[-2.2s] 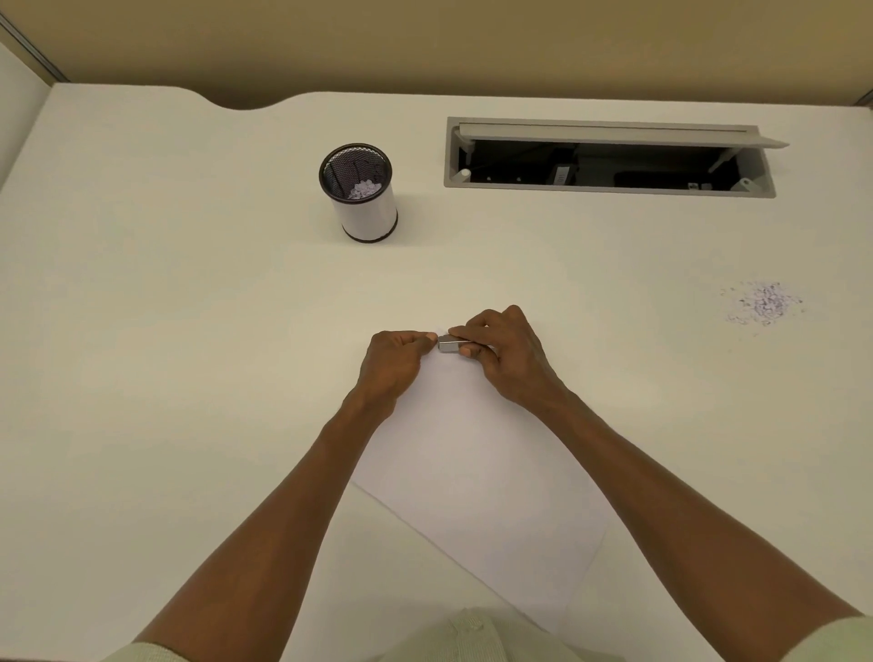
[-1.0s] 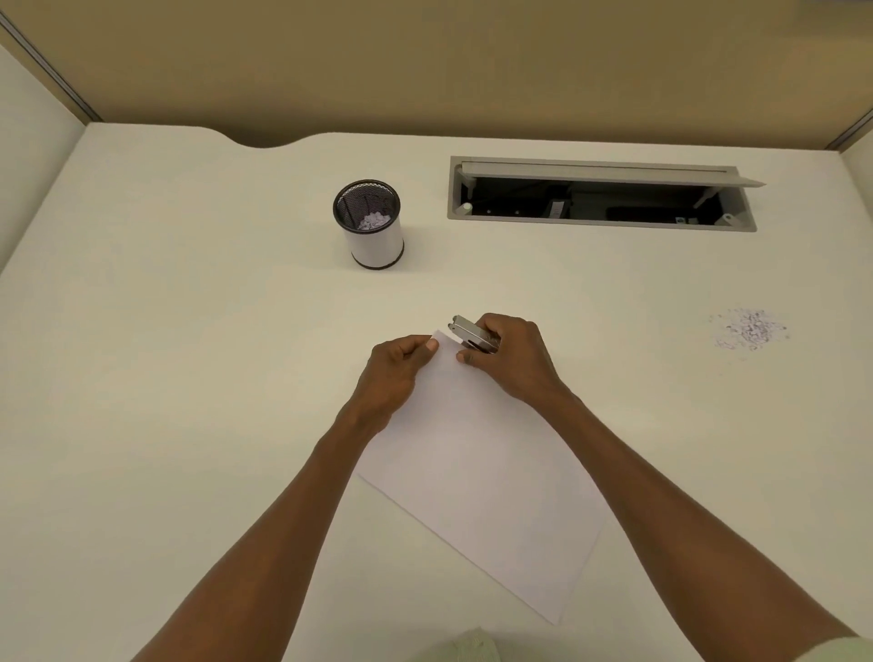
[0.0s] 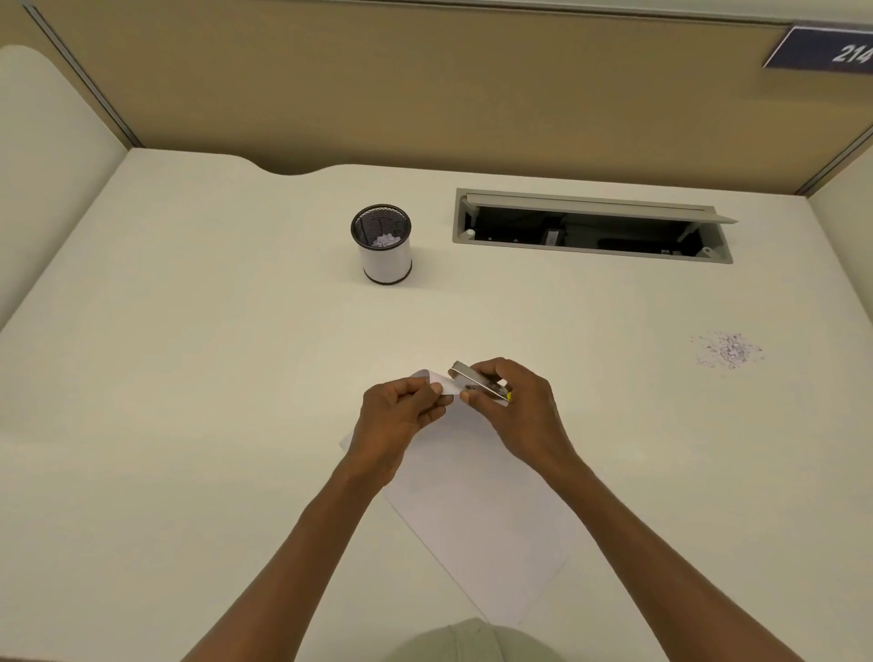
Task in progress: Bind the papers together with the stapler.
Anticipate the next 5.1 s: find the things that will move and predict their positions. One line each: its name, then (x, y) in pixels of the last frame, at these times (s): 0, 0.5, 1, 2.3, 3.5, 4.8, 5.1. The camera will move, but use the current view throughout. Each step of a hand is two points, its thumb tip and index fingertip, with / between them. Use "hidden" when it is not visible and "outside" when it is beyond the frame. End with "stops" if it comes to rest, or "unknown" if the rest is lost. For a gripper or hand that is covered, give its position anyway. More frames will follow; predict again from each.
stack of printed white papers: (471, 491) (464, 485) (456, 476) (449, 488) (465, 512) stops
silver and yellow stapler: (480, 382) (486, 386) (481, 388) (475, 403) (494, 411) (501, 404) (499, 405)
left hand: (436, 388)/(447, 389) (442, 380)/(453, 375) (439, 378)/(452, 375) (436, 386)/(450, 391) (460, 402)/(470, 408) (470, 398)/(477, 406) (471, 404)/(477, 406)
right hand: (467, 391)/(470, 375) (481, 391)/(465, 373) (473, 390)/(462, 373) (465, 404)/(458, 378) (488, 412)/(478, 398) (493, 407)/(493, 413) (494, 407)/(485, 397)

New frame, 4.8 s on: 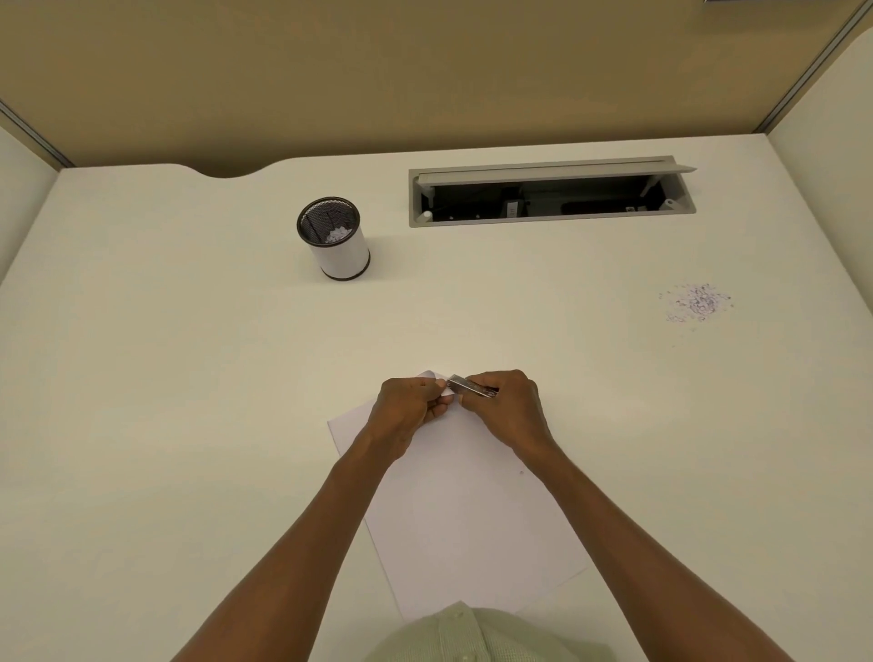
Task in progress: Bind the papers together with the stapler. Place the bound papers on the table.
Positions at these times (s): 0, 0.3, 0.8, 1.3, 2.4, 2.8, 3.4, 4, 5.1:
stack of printed white papers: (457, 502) (452, 500) (455, 502) (451, 508) (470, 512) (478, 512) (480, 514) (491, 537) (444, 336)
silver and yellow stapler: (472, 388) (469, 389) (488, 379) (469, 360) (544, 319) (563, 336) (569, 327) hidden hidden
left hand: (441, 386)/(450, 393) (443, 391)/(449, 392) (441, 391)/(446, 393) (416, 408)/(423, 423) (424, 403)/(430, 420) (430, 397)/(435, 415) (418, 408)/(409, 401) (412, 434)/(397, 436) (357, 338)/(361, 326)
right hand: (464, 393)/(465, 398) (465, 392)/(455, 383) (478, 383)/(477, 383) (456, 371)/(469, 358) (527, 324)/(544, 328) (551, 337)/(544, 328) (563, 329)/(579, 331) (540, 303)/(536, 314) (516, 334)/(526, 307)

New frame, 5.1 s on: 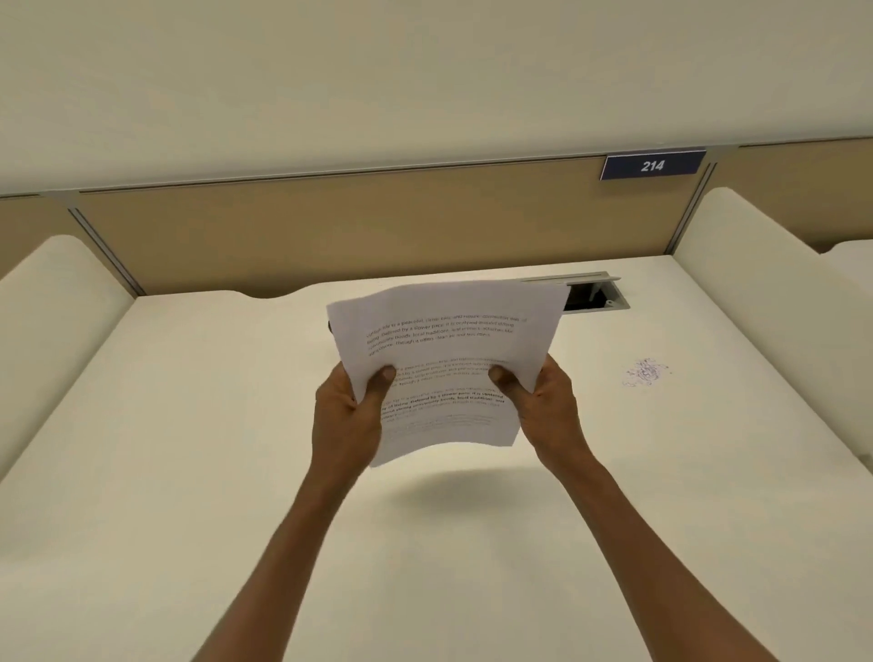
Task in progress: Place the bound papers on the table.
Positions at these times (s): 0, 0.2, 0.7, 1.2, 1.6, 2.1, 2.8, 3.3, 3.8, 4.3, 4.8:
stack of printed white papers: (446, 369) (444, 420) (417, 403) (436, 390) (452, 412) (455, 409) (417, 398) (395, 445) (393, 447) (409, 437) (415, 422)
left hand: (390, 369)/(392, 362) (406, 417)/(398, 403) (393, 414)/(394, 401) (382, 403)/(376, 392) (396, 418)/(389, 396) (401, 433)/(385, 413) (377, 442)/(365, 424) (409, 492)/(388, 500) (440, 492)/(430, 484) (465, 486)/(458, 482) (472, 457)/(464, 450)
right hand: (494, 368)/(499, 350) (483, 422)/(491, 399) (481, 432)/(499, 412) (497, 415)/(503, 388) (520, 413)/(520, 401) (514, 440)/(523, 427) (512, 408)/(507, 402) (432, 488)/(435, 494) (443, 498)/(456, 502) (467, 438)/(473, 459) (539, 418)/(553, 410)

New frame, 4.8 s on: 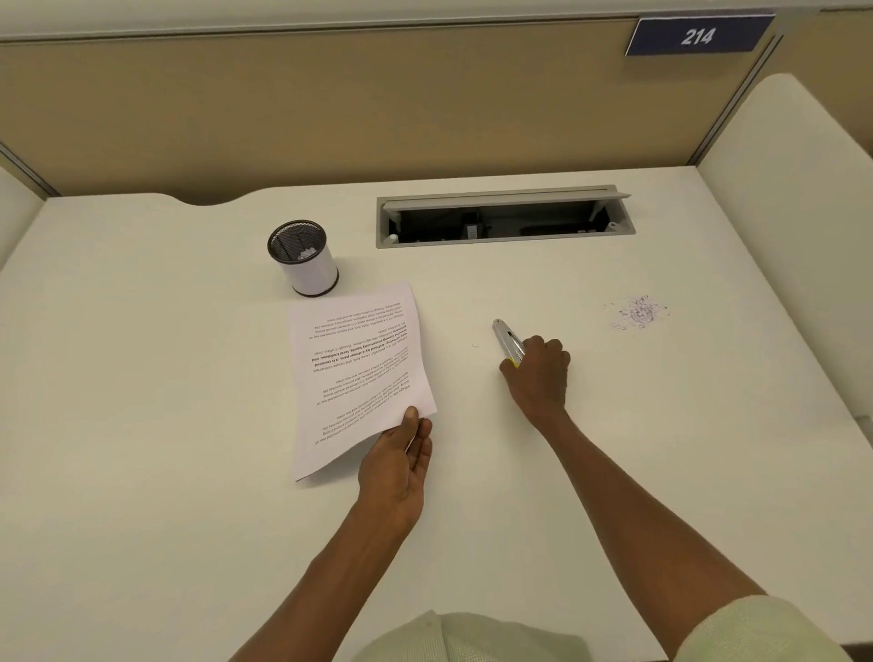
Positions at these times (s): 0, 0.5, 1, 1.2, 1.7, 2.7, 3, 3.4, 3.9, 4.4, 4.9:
stack of printed white papers: (359, 374) (356, 369) (362, 369) (361, 369) (361, 370) (360, 368) (357, 368) (356, 375) (354, 372) (351, 350) (301, 308)
silver and yellow stapler: (511, 344) (466, 388) (443, 433) (440, 426) (439, 423) (434, 421) (430, 419) (460, 413) (504, 325) (499, 331) (489, 341)
left hand: (424, 416)/(416, 407) (419, 406)/(410, 397) (415, 411)/(412, 399) (415, 411)/(412, 398) (414, 409)/(406, 392) (407, 409)/(401, 391) (405, 412)/(400, 394) (402, 415)/(397, 405) (390, 417)/(387, 408) (359, 390)/(366, 386) (290, 325)/(300, 305)
right hand: (511, 363)/(529, 354) (473, 373)/(468, 352) (425, 416)/(421, 402) (422, 407)/(418, 400) (419, 399)/(417, 400) (407, 399)/(412, 409) (406, 403)/(410, 412) (442, 406)/(439, 399) (499, 328)/(514, 335) (461, 328)/(478, 281) (370, 324)/(369, 294)

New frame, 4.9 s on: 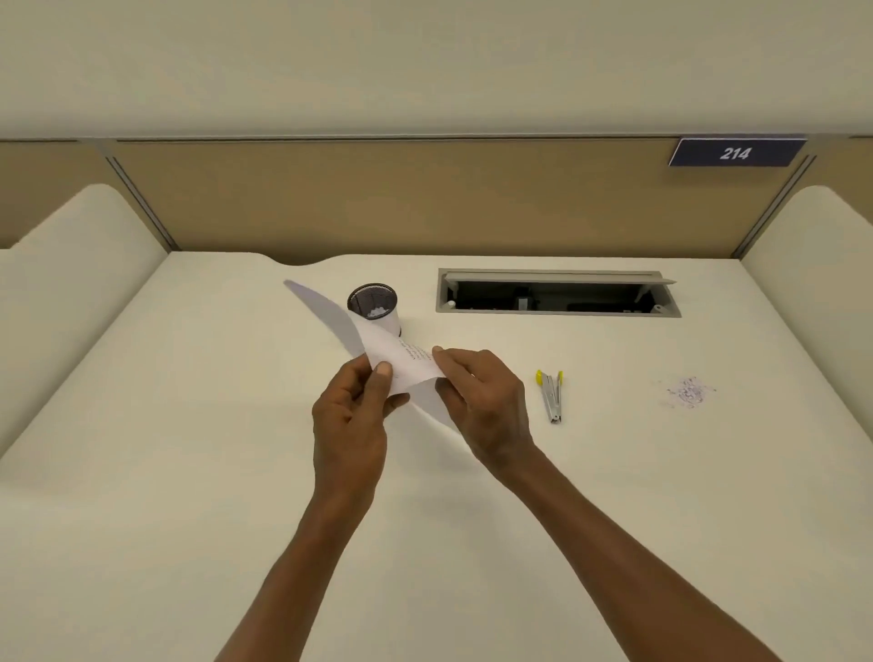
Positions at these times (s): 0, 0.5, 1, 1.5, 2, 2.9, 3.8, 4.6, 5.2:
stack of printed white papers: (389, 355) (422, 312) (474, 438) (471, 424) (484, 427) (469, 414) (452, 390) (394, 398) (278, 428)
left hand: (383, 367)/(393, 352) (400, 319)/(407, 296) (441, 354)/(456, 333) (430, 337)/(446, 325) (434, 304)/(443, 292) (406, 301)/(413, 305) (428, 398)/(426, 356) (313, 415)/(326, 405) (200, 426)/(208, 412)
right hand: (441, 374)/(443, 348) (431, 377)/(450, 326) (478, 290)/(469, 281) (486, 302)/(502, 260) (489, 315)/(471, 288) (498, 326)/(471, 332) (490, 298)/(491, 277) (454, 402)/(451, 401) (335, 434)/(333, 439)

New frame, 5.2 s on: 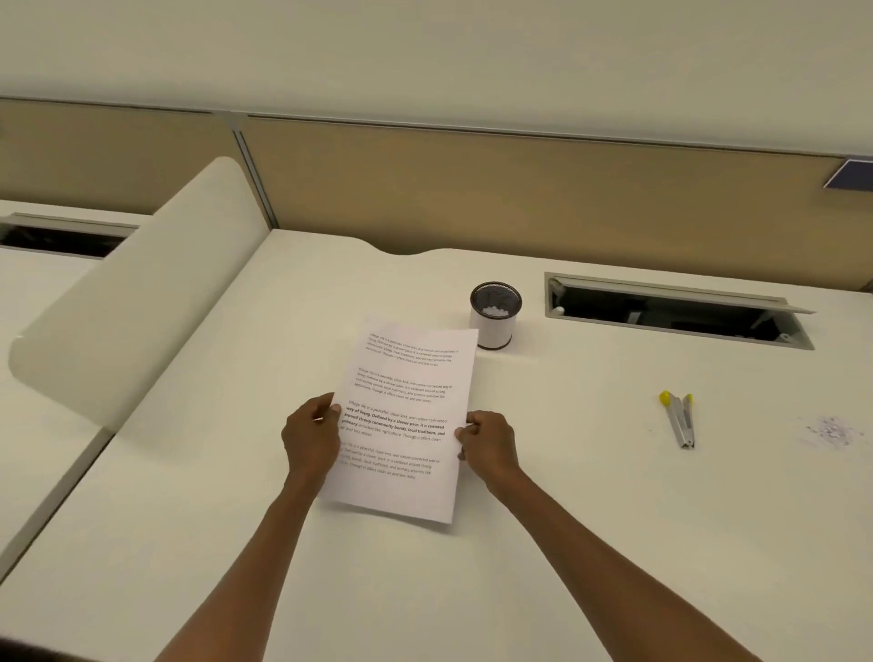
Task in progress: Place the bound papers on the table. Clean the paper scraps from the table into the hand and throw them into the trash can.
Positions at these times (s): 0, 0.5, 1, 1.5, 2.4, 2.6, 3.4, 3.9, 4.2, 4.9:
stack of printed white papers: (402, 420) (361, 415) (350, 414) stops
left hand: (331, 409)/(336, 397) (295, 411)/(291, 399) (288, 410)/(289, 402) (302, 404)/(289, 388) (559, 423)/(553, 400) (591, 428)/(584, 402) (601, 442)/(605, 418) (567, 423)/(561, 398) (553, 428)/(543, 402) (554, 411)/(517, 384)
right hand: (466, 435)/(462, 439) (414, 428)/(418, 427) (407, 426)/(414, 431) (418, 415)/(415, 427) (652, 455)/(656, 437) (701, 461)/(700, 444) (679, 436)/(679, 440) (669, 435)/(670, 443) (680, 447)/(677, 445) (558, 307)/(550, 308)

